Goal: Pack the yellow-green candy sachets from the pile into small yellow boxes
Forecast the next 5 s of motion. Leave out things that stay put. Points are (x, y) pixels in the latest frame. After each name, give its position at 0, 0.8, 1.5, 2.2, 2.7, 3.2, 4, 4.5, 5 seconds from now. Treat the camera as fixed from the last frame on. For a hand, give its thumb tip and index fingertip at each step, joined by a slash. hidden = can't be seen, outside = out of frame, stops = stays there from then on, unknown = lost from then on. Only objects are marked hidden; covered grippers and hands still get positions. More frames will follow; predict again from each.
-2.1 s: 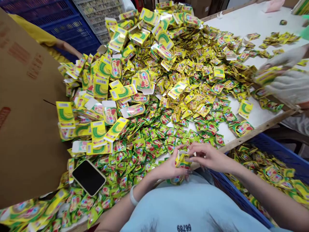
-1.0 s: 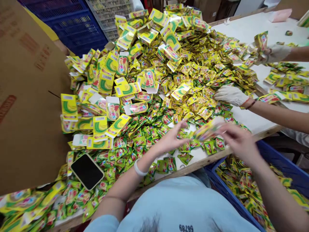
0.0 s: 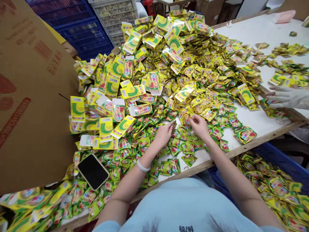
small yellow candy box: hidden (173, 124) (165, 126) (175, 150) (182, 156) (247, 110) (261, 100) stops
bunch of yellow-green candy sachets: (188, 121) (185, 130) (182, 136) (180, 146) hidden hidden hidden hidden hidden
bunch of yellow-green candy sachets: hidden hidden hidden hidden hidden hidden (186, 143) (176, 140) (191, 131)
left hand: (173, 127)/(175, 124) (170, 124)/(170, 118) (170, 135)/(163, 118) (188, 160)/(184, 150) (189, 173)/(189, 154) (177, 135)/(178, 126) (167, 131)/(170, 128) (177, 141)/(178, 139) (151, 124)/(148, 117)
right hand: (188, 118)/(191, 124) (184, 130)/(183, 128) (181, 137)/(179, 138) (184, 146)/(179, 147) (190, 156)/(187, 163) (237, 119)/(238, 117) (182, 137)/(186, 139) (180, 137)/(176, 124) (189, 137)/(186, 133)

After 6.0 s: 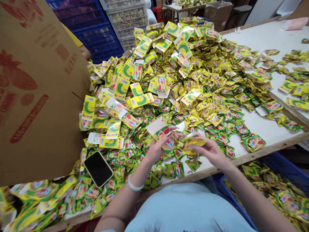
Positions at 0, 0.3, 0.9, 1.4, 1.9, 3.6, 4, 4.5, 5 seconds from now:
small yellow candy box: (161, 134) (179, 147) (185, 156) (204, 145) hidden hidden hidden hidden hidden
small yellow candy box: (129, 119) (129, 119) (129, 119) (129, 119) (129, 119) (175, 143) (177, 148) (185, 159) (198, 151)
bunch of yellow-green candy sachets: (193, 144) (187, 137) hidden hidden hidden hidden hidden hidden hidden
left hand: (173, 137)/(179, 131) (192, 158)/(188, 137) (193, 170)/(187, 138) (197, 160)/(191, 135) (178, 133)/(178, 133) (188, 152)/(181, 146) (190, 160)/(187, 148) (191, 178)/(187, 172) (204, 165)/(201, 146)
right hand: (191, 149)/(187, 144) (191, 139)/(185, 137) (193, 151)/(194, 157) (216, 146)/(214, 150) (192, 120)/(190, 118) (185, 132)/(182, 128) (191, 142)/(186, 143) (189, 152)/(191, 156) (212, 147)/(209, 149)

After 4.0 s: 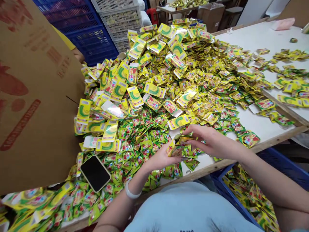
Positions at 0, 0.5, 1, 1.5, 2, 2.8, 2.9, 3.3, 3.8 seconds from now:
small yellow candy box: (174, 148) (182, 159) (195, 150) (256, 120) stops
bunch of yellow-green candy sachets: hidden hidden hidden hidden (208, 138) (192, 129) (192, 132) (195, 143) (195, 145)
left hand: (187, 160)/(184, 148) (188, 178)/(185, 172) (201, 164)/(198, 145) (166, 144)/(171, 141) (194, 118)/(193, 113) (190, 127)/(187, 124) (188, 128)/(186, 127) (191, 139)/(192, 136) (177, 139)/(180, 137)
right hand: (187, 142)/(182, 143) (186, 152)/(187, 156) (208, 146)/(206, 148) (189, 130)/(189, 129) (209, 136)/(210, 138) (198, 130)/(197, 131) (200, 133)/(199, 134) (201, 146)/(199, 148) (198, 143)/(197, 143)

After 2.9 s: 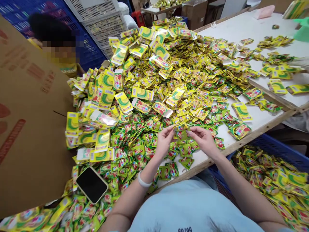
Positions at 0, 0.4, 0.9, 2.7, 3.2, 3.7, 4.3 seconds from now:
small yellow candy box: (167, 124) (167, 124) (167, 124) (173, 132) (177, 147) (177, 155) (226, 111)
bunch of yellow-green candy sachets: (181, 132) (184, 143) (185, 145) (189, 142) (179, 134) (181, 149) hidden
left hand: (176, 129)/(176, 128) (180, 140)/(182, 136) (168, 141)/(171, 138) (181, 146)/(167, 123) (189, 155)/(184, 153) (191, 166)/(187, 159) (181, 149)/(179, 137)
right hand: (188, 133)/(188, 133) (190, 146)/(189, 147) (188, 143)/(188, 143) (191, 138)/(189, 139) (187, 133)/(185, 131) (184, 149)/(182, 152) (215, 121)/(218, 119)

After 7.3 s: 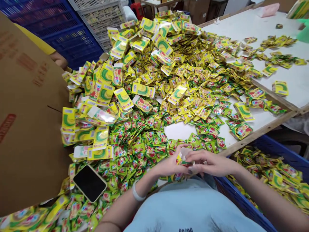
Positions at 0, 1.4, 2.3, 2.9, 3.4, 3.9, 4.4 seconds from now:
small yellow candy box: (183, 158) (241, 100) stops
bunch of green candy sachets: hidden (196, 128) (179, 138) (164, 159) (165, 150) (170, 148) (156, 157)
left hand: (192, 175)/(191, 147) (171, 124)/(172, 125) (171, 138)/(175, 131) (156, 161)/(156, 151) (101, 146)/(103, 140) (94, 143)/(96, 137) unknown
right hand: (188, 168)/(185, 172) (200, 125)/(199, 124) (186, 136)/(187, 135) (170, 160)/(171, 154) (163, 152)/(165, 148) (167, 151)/(166, 148) (156, 160)/(154, 159)

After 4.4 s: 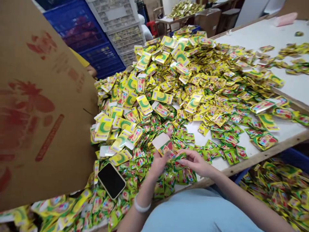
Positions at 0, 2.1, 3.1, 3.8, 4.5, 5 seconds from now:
small yellow candy box: (135, 137) (135, 137) (135, 137) (135, 137) (162, 140) (176, 146)
bunch of yellow-green candy sachets: hidden hidden (196, 137) (178, 160) (185, 148) (192, 152)
right hand: (180, 161)/(176, 160) (207, 112)/(208, 108) (197, 137)/(203, 139) (178, 165)/(174, 160) (183, 151)/(181, 148) (192, 153)/(191, 149)

